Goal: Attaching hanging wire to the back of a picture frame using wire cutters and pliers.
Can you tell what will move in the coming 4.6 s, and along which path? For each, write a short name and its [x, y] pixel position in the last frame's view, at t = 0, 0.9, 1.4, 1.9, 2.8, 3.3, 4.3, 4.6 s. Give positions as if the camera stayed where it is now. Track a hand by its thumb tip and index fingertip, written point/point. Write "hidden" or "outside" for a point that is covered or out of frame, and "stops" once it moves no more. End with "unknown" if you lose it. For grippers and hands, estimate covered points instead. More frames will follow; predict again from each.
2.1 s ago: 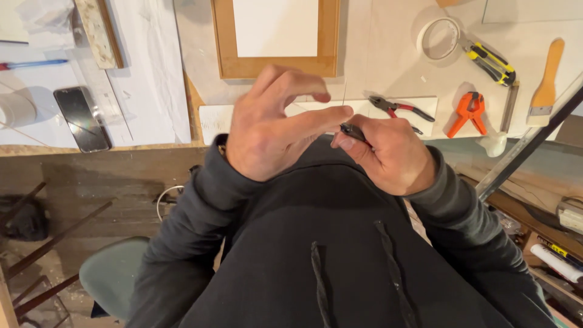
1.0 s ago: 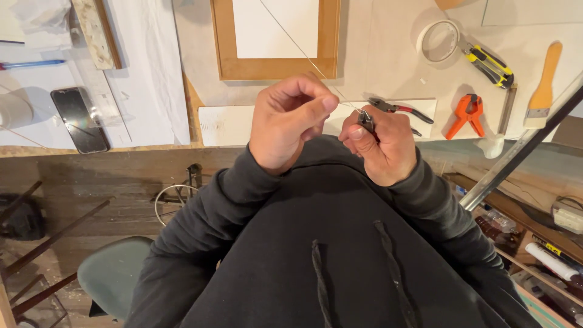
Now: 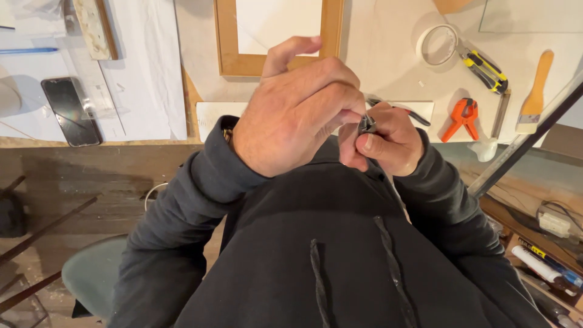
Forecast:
small red-handled round-nose pliers: [367, 125] [375, 127] [381, 123] [381, 114] [372, 116] [362, 111] [317, 123] [318, 126]
thin metal hanging wire: [363, 117] [380, 100] [390, 89] [384, 79] [257, 44] [258, 50] [306, 111] [312, 111]
left hand: [350, 111]/[352, 114] [356, 121]/[370, 106] [378, 111]/[374, 97] [362, 117]/[385, 74] [347, 114]/[369, 90] [356, 100]/[350, 100] [292, 116]/[297, 102] [296, 122]/[302, 104]
right hand: [363, 140]/[352, 156] [357, 132]/[351, 140] [369, 133]/[353, 152] [402, 118]/[365, 149] [389, 122]/[361, 146] [370, 114]/[351, 141] [324, 123]/[312, 156] [328, 124]/[313, 157]

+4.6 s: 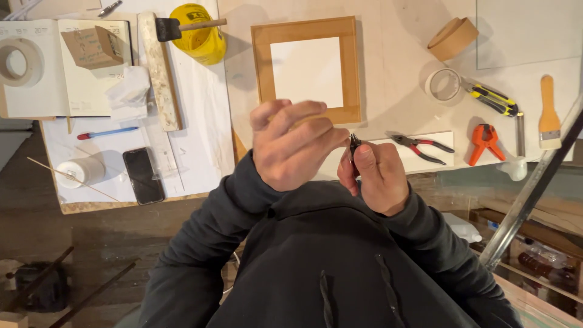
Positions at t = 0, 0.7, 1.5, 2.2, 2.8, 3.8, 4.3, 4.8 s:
small red-handled round-nose pliers: [354, 149] [376, 144] [384, 147] [375, 145] [381, 145] [375, 139] [379, 141] [371, 148]
thin metal hanging wire: [350, 137] [372, 133] [380, 137] [368, 140] [375, 134] [371, 129] [372, 133] [287, 106]
left hand: [339, 145]/[344, 130] [362, 131]/[368, 121] [384, 144]/[375, 136] [365, 134]/[364, 129] [361, 142]/[373, 126] [357, 134]/[366, 115] [350, 138]/[360, 121] [361, 142]/[360, 142]
right hand: [363, 145]/[352, 178] [389, 139]/[375, 166] [395, 149]/[378, 175] [383, 141]/[374, 170] [394, 143]/[376, 179] [383, 136]/[372, 165] [386, 143]/[375, 167] [375, 152]/[370, 173]

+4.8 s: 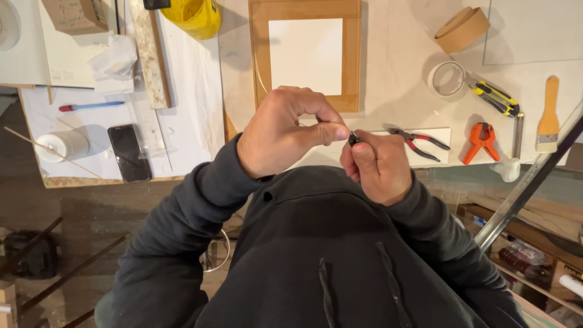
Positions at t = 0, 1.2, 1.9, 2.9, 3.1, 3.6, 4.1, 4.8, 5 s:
small red-handled round-nose pliers: [353, 140] [360, 138] [356, 135] [364, 136] [358, 140] [365, 135] [384, 134] [350, 138] [351, 135]
thin metal hanging wire: [266, 89] [349, 125] [344, 120] [332, 113] [336, 111] [258, 103] [257, 102] [344, 119] [348, 124]
left hand: [342, 134]/[341, 134] [334, 123]/[339, 112] [334, 124]/[331, 117] [324, 113]/[321, 111] [326, 112]/[322, 111] [324, 114]/[321, 113] [328, 116]/[325, 117] [333, 121]/[332, 119] [336, 125]/[336, 123]
right hand: [356, 145]/[352, 166] [373, 136]/[356, 172] [361, 137]/[350, 165] [369, 132]/[358, 139] [352, 144]/[339, 144] [358, 139]/[342, 135] [371, 133]/[372, 129] [341, 144]/[332, 142] [342, 140]/[335, 138]

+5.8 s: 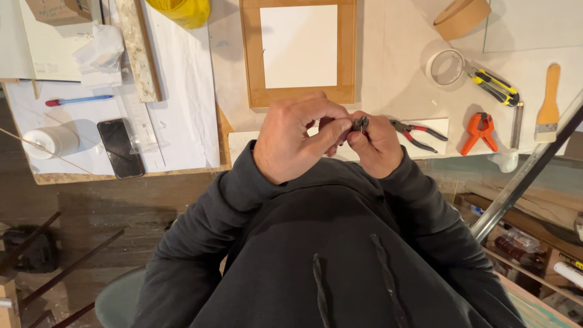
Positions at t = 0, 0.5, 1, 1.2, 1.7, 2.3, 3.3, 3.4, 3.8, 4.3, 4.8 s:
small red-handled round-nose pliers: [360, 126] [355, 127] [389, 127] [395, 122] [402, 115] [407, 112] [420, 187] [420, 219] [416, 112] [399, 82] [399, 82]
large pliers with red and black handles: [412, 132] [412, 132] [412, 132] [412, 132] [412, 132] [412, 132] [412, 132] [412, 132] [412, 132] [441, 139] [431, 150]
thin metal hanging wire: [353, 122] [349, 124] [263, 103] [260, 102] [251, 92] [261, 103] [249, 100] [251, 96] [269, 105] [255, 99] [275, 111]
left hand: [346, 124]/[347, 121] [341, 122]/[343, 118] [340, 116]/[342, 112] [341, 119]/[344, 115] [347, 121]/[347, 116] [347, 121]/[345, 118] [327, 107]/[325, 104] [328, 102]/[325, 103] [342, 114]/[340, 111] [348, 118]/[345, 116] [353, 120]/[351, 121]
right hand: [348, 135]/[339, 131] [346, 131]/[335, 109] [370, 134]/[359, 140] [360, 124]/[360, 127] [374, 116]/[370, 120] [375, 116]/[373, 120] [414, 196]/[412, 190] [420, 221]/[414, 215] [409, 113]/[409, 120] [398, 134]/[411, 117] [397, 140]/[403, 123]

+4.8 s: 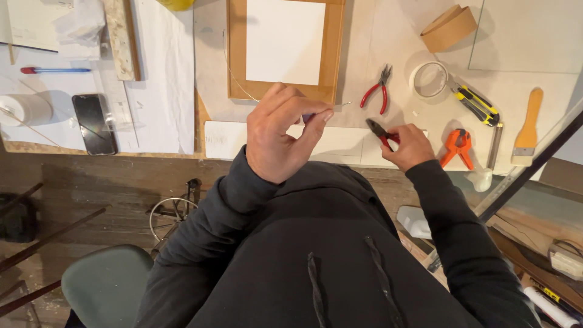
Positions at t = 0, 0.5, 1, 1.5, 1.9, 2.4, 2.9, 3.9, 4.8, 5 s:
large pliers with red and black handles: [386, 138] [331, 119] [266, 64] [273, 44] [246, 11] outside outside hidden outside outside
thin metal hanging wire: [248, 95] [237, 86] [324, 112] [320, 108] [321, 107] [323, 106] [325, 109] [322, 96] [321, 105] [326, 108]
left hand: [327, 112]/[323, 112] [316, 111]/[311, 111] [307, 116]/[305, 112] [303, 110]/[304, 110] [307, 110]/[305, 106] [310, 106]/[306, 100] [313, 107]/[308, 101] [307, 99]/[302, 93] [307, 104]/[305, 110] [310, 106]/[311, 110]
right hand: [384, 147]/[391, 131] [343, 129]/[335, 137] [326, 95]/[327, 66] [317, 80]/[321, 61] [313, 80]/[316, 72] [314, 79]/[317, 61] [318, 79]/[317, 66] [310, 89]/[314, 65] [316, 85]/[320, 79] [313, 94]/[321, 90]

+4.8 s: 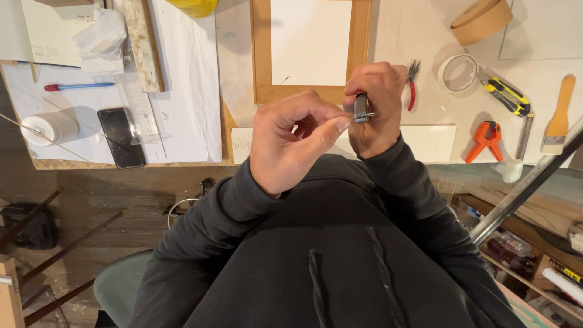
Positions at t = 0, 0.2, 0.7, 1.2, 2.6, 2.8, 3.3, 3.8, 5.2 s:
large pliers with red and black handles: [361, 102] [363, 110] [358, 104] [354, 115] [413, 134] [413, 135] stops
thin metal hanging wire: [353, 118] [359, 122] [362, 122] [234, 102] [330, 111] [348, 125] [345, 117] hidden hidden
small brown cardboard box: [65, 3] hidden hidden hidden hidden hidden hidden hidden [255, 50]
left hand: [343, 123]/[340, 128] [347, 126]/[347, 129] [352, 127]/[350, 123] [345, 122]/[344, 115] [322, 114]/[321, 112] [335, 125]/[332, 127] [323, 122]/[326, 122] [251, 85]/[218, 48] [271, 98]/[247, 76]
right hand: [344, 94]/[349, 89] [343, 106]/[350, 100] [340, 95]/[343, 68] [337, 114]/[337, 90] [401, 145]/[420, 133] [372, 136]/[388, 117] [359, 125]/[364, 122] [402, 82]/[398, 85] [329, 85]/[321, 83]

